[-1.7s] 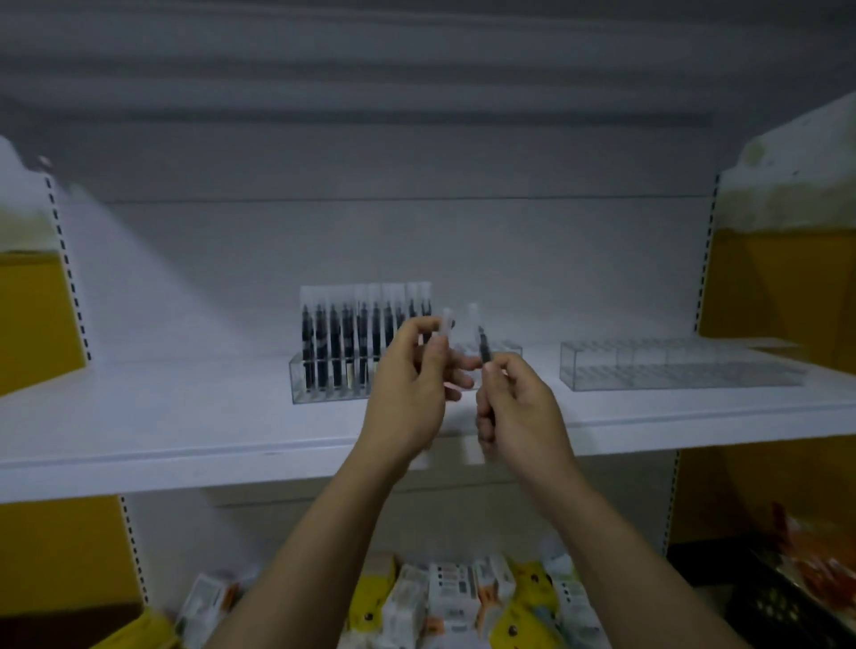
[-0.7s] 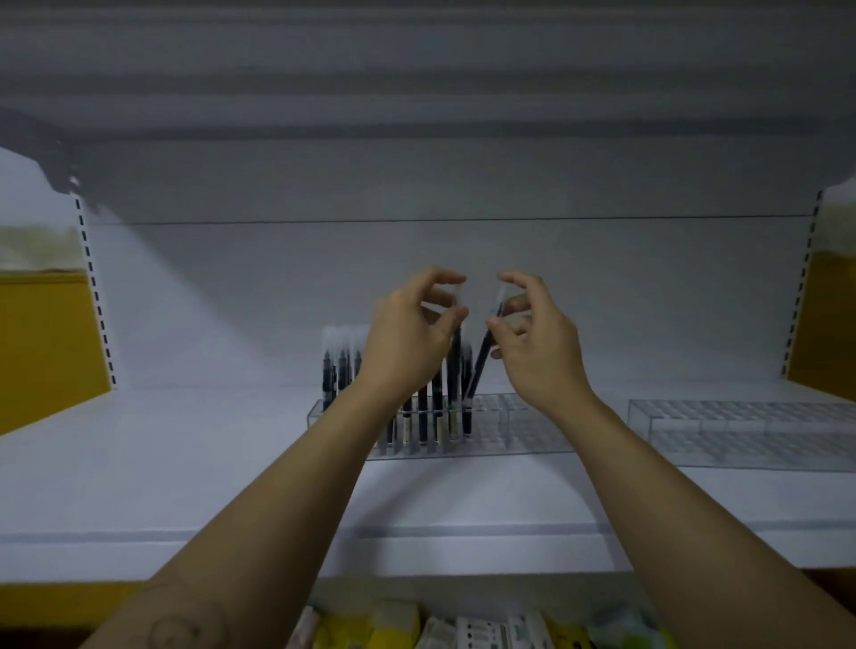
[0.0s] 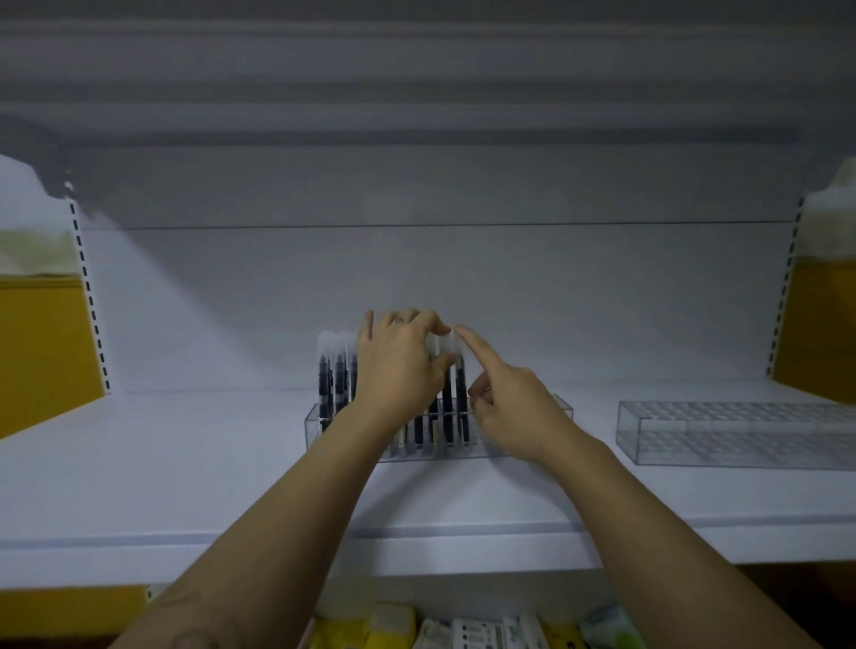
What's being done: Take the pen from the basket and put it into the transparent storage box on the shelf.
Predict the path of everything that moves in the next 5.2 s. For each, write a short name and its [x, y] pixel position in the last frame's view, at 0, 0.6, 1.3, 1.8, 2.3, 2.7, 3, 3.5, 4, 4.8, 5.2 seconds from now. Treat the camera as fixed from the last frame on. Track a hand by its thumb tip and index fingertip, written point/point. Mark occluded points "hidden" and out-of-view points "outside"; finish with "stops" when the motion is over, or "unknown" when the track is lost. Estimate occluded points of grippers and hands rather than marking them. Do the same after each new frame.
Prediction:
left hand: [454, 347]/[444, 325] [483, 442]/[479, 384] outside outside outside outside outside outside outside outside outside
right hand: [473, 397]/[457, 318] [510, 445]/[515, 375] outside outside outside outside outside outside outside outside outside

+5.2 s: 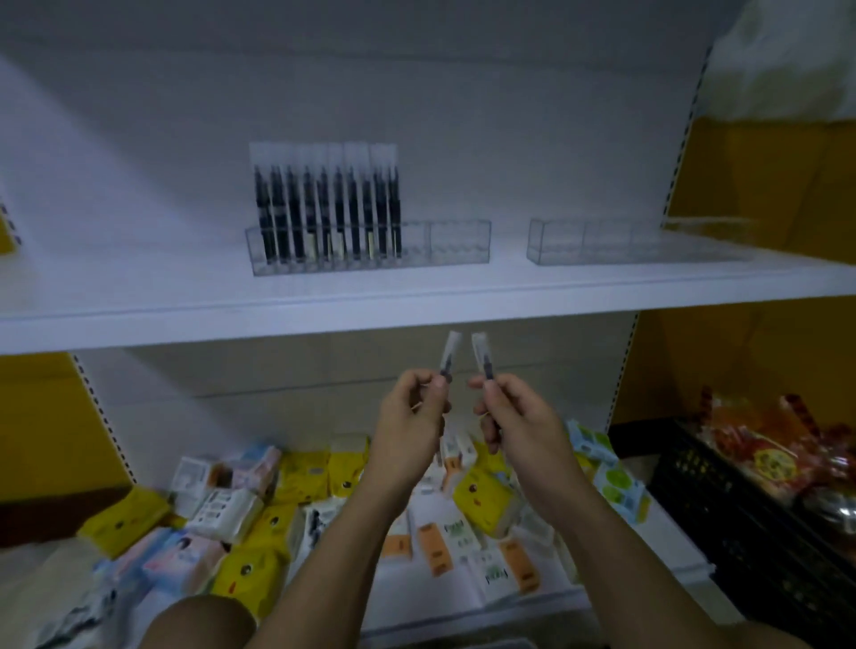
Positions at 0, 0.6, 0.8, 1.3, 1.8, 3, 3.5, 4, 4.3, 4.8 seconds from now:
black pen with translucent cap: [440, 385] [420, 203] [417, 172] [412, 138] [407, 156] [405, 200] [406, 199] [406, 199] [406, 199] hidden
black pen with translucent cap and pale end: [491, 385] [467, 227] [463, 188] [440, 146] [436, 159] [422, 199] [419, 198] [419, 198] [419, 198] hidden
left hand: [440, 377]/[448, 390] [428, 202]/[424, 186] [423, 150]/[408, 84] [425, 104]/[427, 53] [421, 126]/[416, 84] [414, 152]/[408, 135] [415, 160]/[411, 103] [423, 277]/[419, 230] [444, 398]/[442, 357] [478, 586]/[462, 530]
right hand: [488, 384]/[468, 387] [463, 200]/[446, 196] [463, 166]/[460, 145] [452, 108]/[465, 80] [447, 130]/[447, 92] [421, 190]/[419, 135] [418, 191]/[428, 119] [445, 277]/[451, 217] [480, 405]/[488, 356] [494, 595]/[501, 548]

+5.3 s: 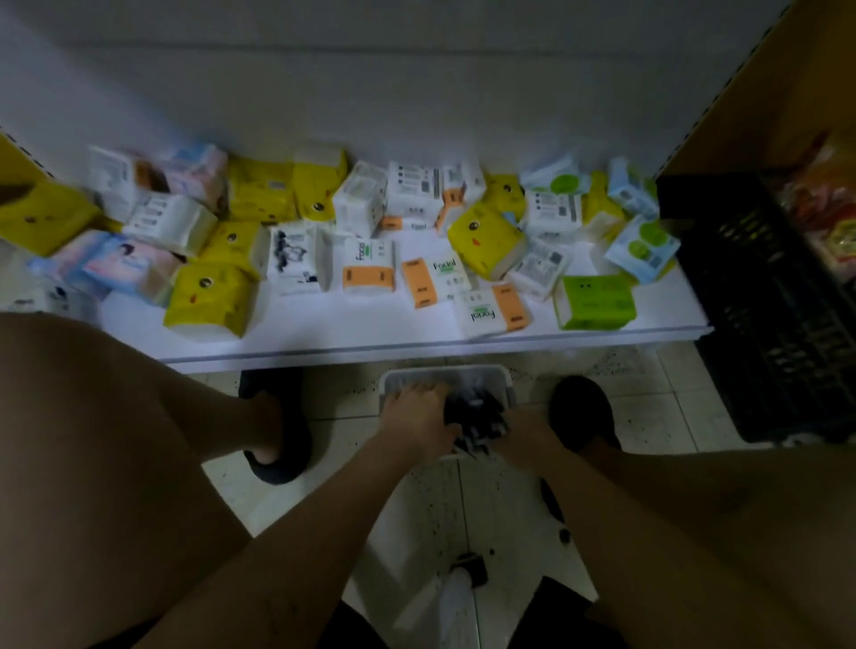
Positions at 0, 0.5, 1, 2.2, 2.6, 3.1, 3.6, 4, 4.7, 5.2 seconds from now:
black pen with translucent cap and pale end: hidden hidden hidden [406, 410] [420, 394] [442, 322] [482, 108] outside hidden hidden
black pen with translucent cap: hidden hidden hidden hidden [462, 399] [489, 328] [567, 110] outside hidden hidden
left hand: [459, 422]/[452, 389] [447, 446]/[436, 446] [429, 444]/[423, 453] [396, 409]/[406, 405] [412, 405]/[427, 392] [437, 314]/[457, 320] [512, 26]/[540, 39] unknown
right hand: [492, 437]/[496, 435] [484, 447]/[485, 447] [471, 446]/[468, 430] [444, 415]/[456, 414] [459, 415]/[449, 412] [496, 319]/[477, 322] [577, 59]/[527, 85] unknown

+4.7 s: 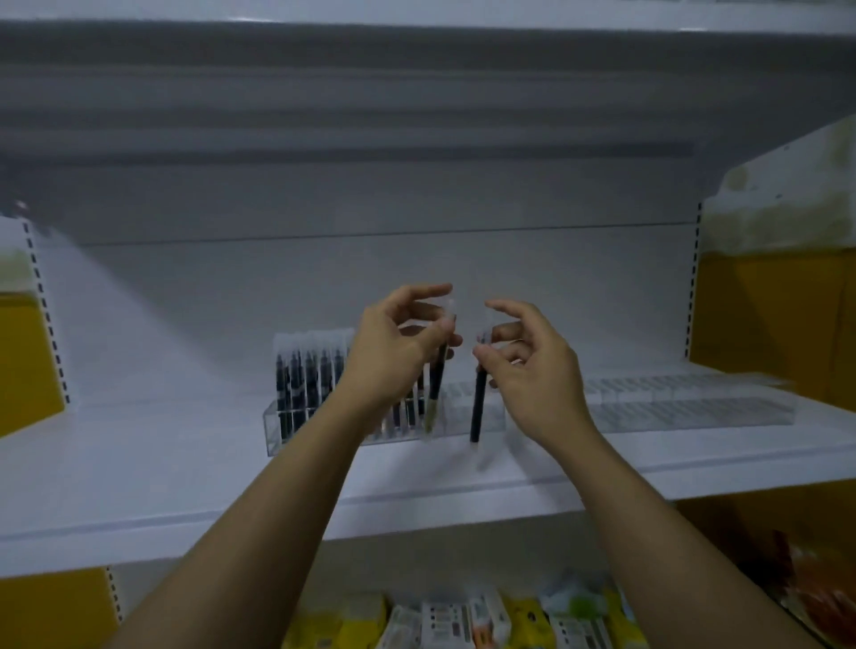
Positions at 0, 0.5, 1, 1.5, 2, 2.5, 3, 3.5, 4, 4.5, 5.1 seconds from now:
black pen with translucent cap and pale end: [439, 367] [425, 328] [418, 345] [422, 356] [419, 370] stops
black pen with translucent cap: [481, 380] [449, 331] [430, 367] stops
left hand: [450, 314]/[452, 286] [428, 285]/[425, 270] [428, 292]/[425, 277] [435, 299]/[433, 286] [422, 321]/[415, 310] [417, 352]/[415, 314] [443, 490]/[439, 453] outside outside outside outside
right hand: [476, 342]/[484, 299] [452, 305]/[463, 273] [429, 353]/[423, 315] [449, 372]/[439, 306] [450, 375]/[436, 309] [440, 387]/[449, 316] [471, 490]/[472, 431] outside outside outside outside

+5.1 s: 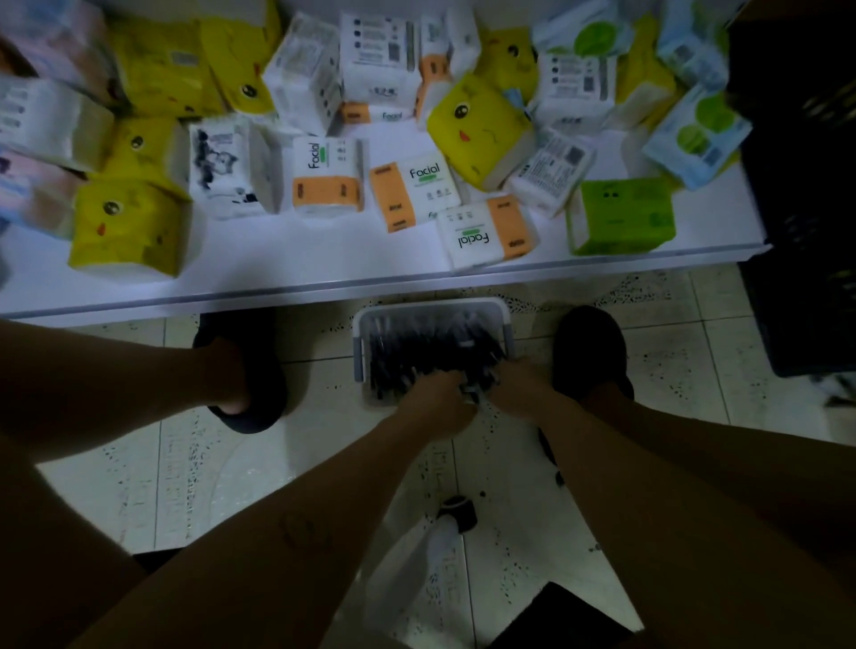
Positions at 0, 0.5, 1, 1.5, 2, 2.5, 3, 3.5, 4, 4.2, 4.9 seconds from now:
black pen with translucent cap and pale end: hidden hidden hidden hidden hidden [434, 341] [378, 263] hidden hidden hidden hidden
black pen with translucent cap and pale end: hidden hidden [509, 369] [515, 379] [509, 388] [492, 347] [454, 271] hidden hidden hidden hidden
left hand: [473, 399]/[469, 381] [479, 393]/[477, 384] [482, 396]/[490, 355] [506, 370]/[502, 349] [488, 380]/[474, 365] [425, 344]/[443, 373] [372, 261]/[412, 281] unknown
right hand: [493, 390]/[498, 379] [503, 385]/[497, 391] [517, 367]/[517, 376] [519, 378]/[521, 380] [504, 391]/[502, 408] [502, 360]/[484, 368] [457, 270]/[421, 291] unknown

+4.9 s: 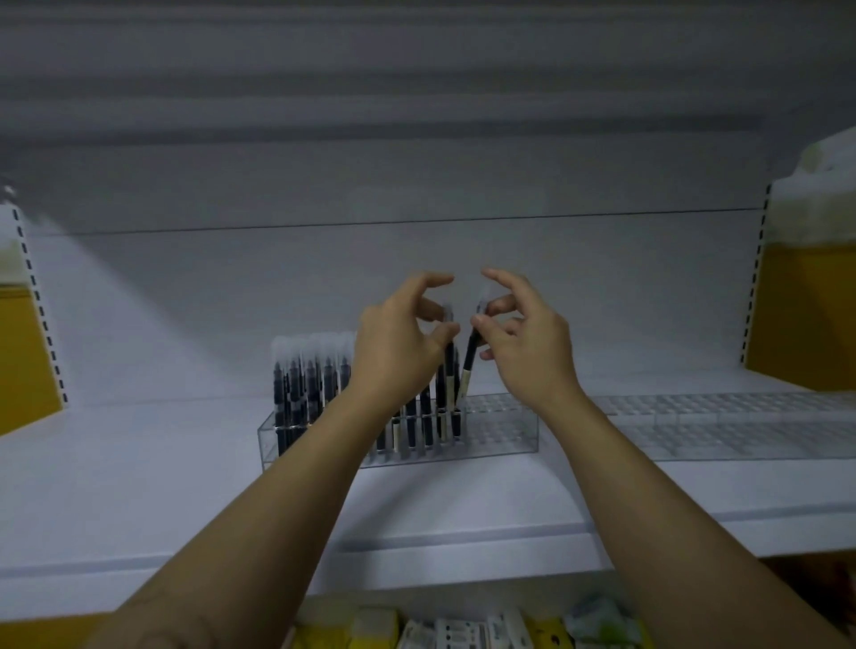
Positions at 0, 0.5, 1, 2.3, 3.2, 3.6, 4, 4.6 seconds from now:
black pen with translucent cap and pale end: [449, 361] [441, 362] [442, 393] [442, 393] hidden hidden hidden hidden
black pen with translucent cap and pale end: [473, 344] [457, 378] [458, 392] [458, 392] hidden hidden hidden hidden
left hand: [459, 319]/[450, 271] [447, 319]/[435, 277] [449, 359]/[438, 321] outside outside outside outside outside
right hand: [478, 313]/[484, 267] [454, 342]/[448, 295] [479, 405]/[462, 317] outside/[554, 643] outside outside outside outside

